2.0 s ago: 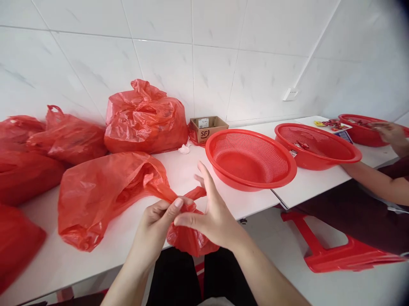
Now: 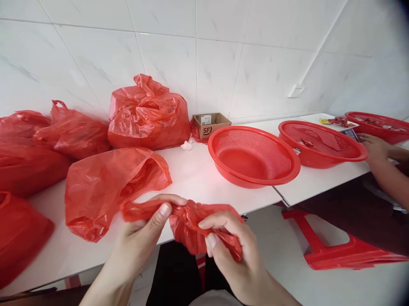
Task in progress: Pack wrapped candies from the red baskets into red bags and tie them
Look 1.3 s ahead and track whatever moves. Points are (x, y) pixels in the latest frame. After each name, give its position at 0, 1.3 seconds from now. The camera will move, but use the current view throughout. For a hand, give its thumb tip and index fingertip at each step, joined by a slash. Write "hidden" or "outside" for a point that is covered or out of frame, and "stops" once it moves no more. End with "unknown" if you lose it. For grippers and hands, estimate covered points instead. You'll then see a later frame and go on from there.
small red plastic bag: (198, 228) (186, 254)
left hand: (171, 207)/(180, 202) (188, 215)/(190, 214)
right hand: (209, 244)/(200, 234) (199, 216)/(197, 217)

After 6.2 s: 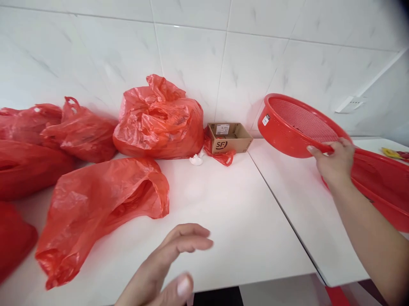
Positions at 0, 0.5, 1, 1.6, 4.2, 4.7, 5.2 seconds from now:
small red plastic bag: hidden hidden hidden hidden (128, 297) (153, 274) (175, 254)
red plastic basket: (302, 128) (295, 152) (279, 212) stops
large open red plastic bag: (102, 208) (102, 208) (93, 206) (94, 196) (48, 218) stops
left hand: (186, 269)/(195, 249) (107, 228)/(113, 210) (78, 241)/(91, 217) (69, 221)/(77, 200) (83, 299)/(101, 283) outside (158, 240)/(171, 219)

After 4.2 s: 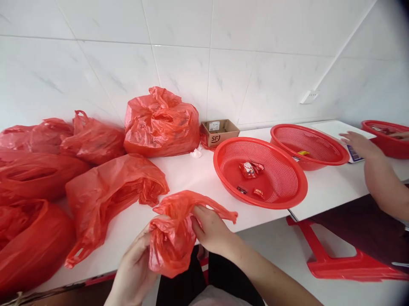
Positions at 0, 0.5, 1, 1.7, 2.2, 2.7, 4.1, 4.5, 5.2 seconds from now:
small red plastic bag: (175, 234) (183, 229) (195, 219) (196, 216) (199, 221) (200, 222) (198, 223) (200, 223) (188, 226)
red candy packet: (258, 168) (258, 168) (258, 168) (258, 168) (252, 167) (224, 181) hidden hidden hidden
red printed candy packet: hidden hidden hidden hidden hidden hidden (254, 171) (254, 167) (196, 211)
left hand: (154, 230)/(157, 227) (137, 239)/(126, 233) (180, 212)/(187, 197) (177, 224)/(179, 206) (171, 233)/(167, 217) (176, 229)/(173, 214) (168, 234)/(156, 218) (172, 232)/(162, 223) (159, 232)/(161, 235)
right hand: (194, 220)/(186, 220) (210, 225)/(206, 207) (206, 229)/(197, 226) (205, 231)/(200, 209) (241, 174)/(241, 163) (220, 183)/(216, 173) (259, 179)/(254, 173) (254, 173)/(252, 171) (196, 205)/(192, 200)

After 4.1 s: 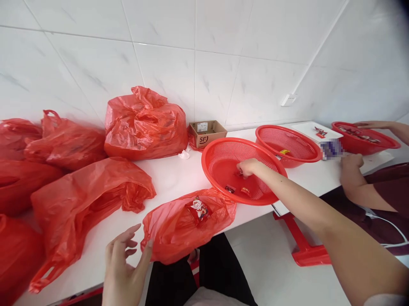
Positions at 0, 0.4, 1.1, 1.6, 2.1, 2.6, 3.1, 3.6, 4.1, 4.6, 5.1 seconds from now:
small red plastic bag: (185, 226) (187, 226) (174, 230) (184, 227) (188, 227) (185, 228) (173, 237) (162, 238) (162, 213) (178, 227) (167, 228)
red and white candy packet: (199, 208) (199, 208) (199, 208) (199, 208) (199, 208) (199, 208) (199, 208) (178, 224) hidden hidden hidden
red printed candy packet: (240, 171) (240, 167) (182, 214) (180, 232) (180, 232) (180, 232) (180, 232) hidden hidden hidden hidden
small wrapped candies: (238, 190) (238, 190) (238, 190) (238, 190) (231, 188) (204, 192) (173, 225) (158, 234) hidden hidden hidden
left hand: (152, 241)/(140, 226) (156, 238)/(147, 230) (143, 240)/(146, 242) (145, 239)/(148, 238) (149, 238)/(151, 239) (149, 236)/(151, 240) (121, 245)/(123, 243) (108, 227)/(106, 221) (96, 194)/(110, 160) (176, 176)/(182, 178) (172, 182)/(180, 195)
right hand: (245, 178)/(240, 173) (241, 173)/(238, 171) (182, 208)/(178, 204) (237, 188)/(231, 178) (235, 189)/(231, 186) (202, 205)/(200, 192) (211, 204)/(205, 193) (216, 195)/(208, 188) (217, 154)/(202, 152) (183, 174)/(172, 161) (183, 213)/(176, 221)

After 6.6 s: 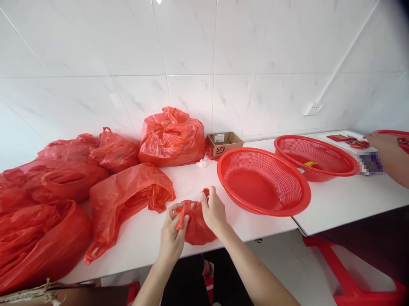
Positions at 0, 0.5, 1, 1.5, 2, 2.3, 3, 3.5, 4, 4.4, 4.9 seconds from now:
small red plastic bag: (197, 224) (201, 229) (201, 226) (201, 225) (195, 224) (200, 233) (196, 229) (195, 233) (195, 224) (185, 236) (190, 241)
left hand: (187, 215)/(192, 208) (186, 225)/(190, 221) (195, 216)/(199, 207) (191, 221)/(199, 212) (179, 213)/(184, 205) (193, 206)/(196, 208) (180, 202)/(186, 208) (189, 203)/(185, 211) (195, 218)/(187, 219) (187, 211)/(185, 202) (193, 214)/(195, 210)
right hand: (203, 193)/(203, 194) (211, 194)/(211, 197) (204, 211)/(201, 203) (211, 197)/(207, 197) (194, 183)/(188, 184) (181, 194)/(180, 172) (183, 232)/(182, 218) (205, 185)/(201, 203) (201, 209)/(196, 205) (195, 225)/(193, 227) (195, 220)/(195, 214)

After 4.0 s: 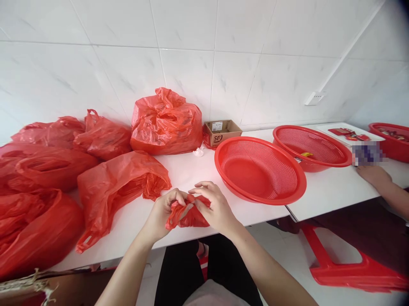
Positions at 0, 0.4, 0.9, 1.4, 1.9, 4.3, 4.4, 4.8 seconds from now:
small red plastic bag: (190, 214) (180, 226) (186, 231) (182, 233) (180, 231) hidden hidden hidden
red plastic basket: (260, 170) (260, 170) (260, 170) (260, 170) (260, 170) (255, 169) (273, 176) (367, 189)
left hand: (191, 208)/(182, 209) (183, 201)/(181, 192) (189, 204)/(191, 200) (178, 203)/(180, 203) (185, 187)/(186, 195) unknown
right hand: (197, 199)/(192, 194) (191, 215)/(189, 217) (191, 210)/(191, 204) (205, 222)/(206, 225) (187, 208)/(184, 215) (301, 194)/(295, 191) (290, 203)/(283, 200) (260, 155)/(263, 145)

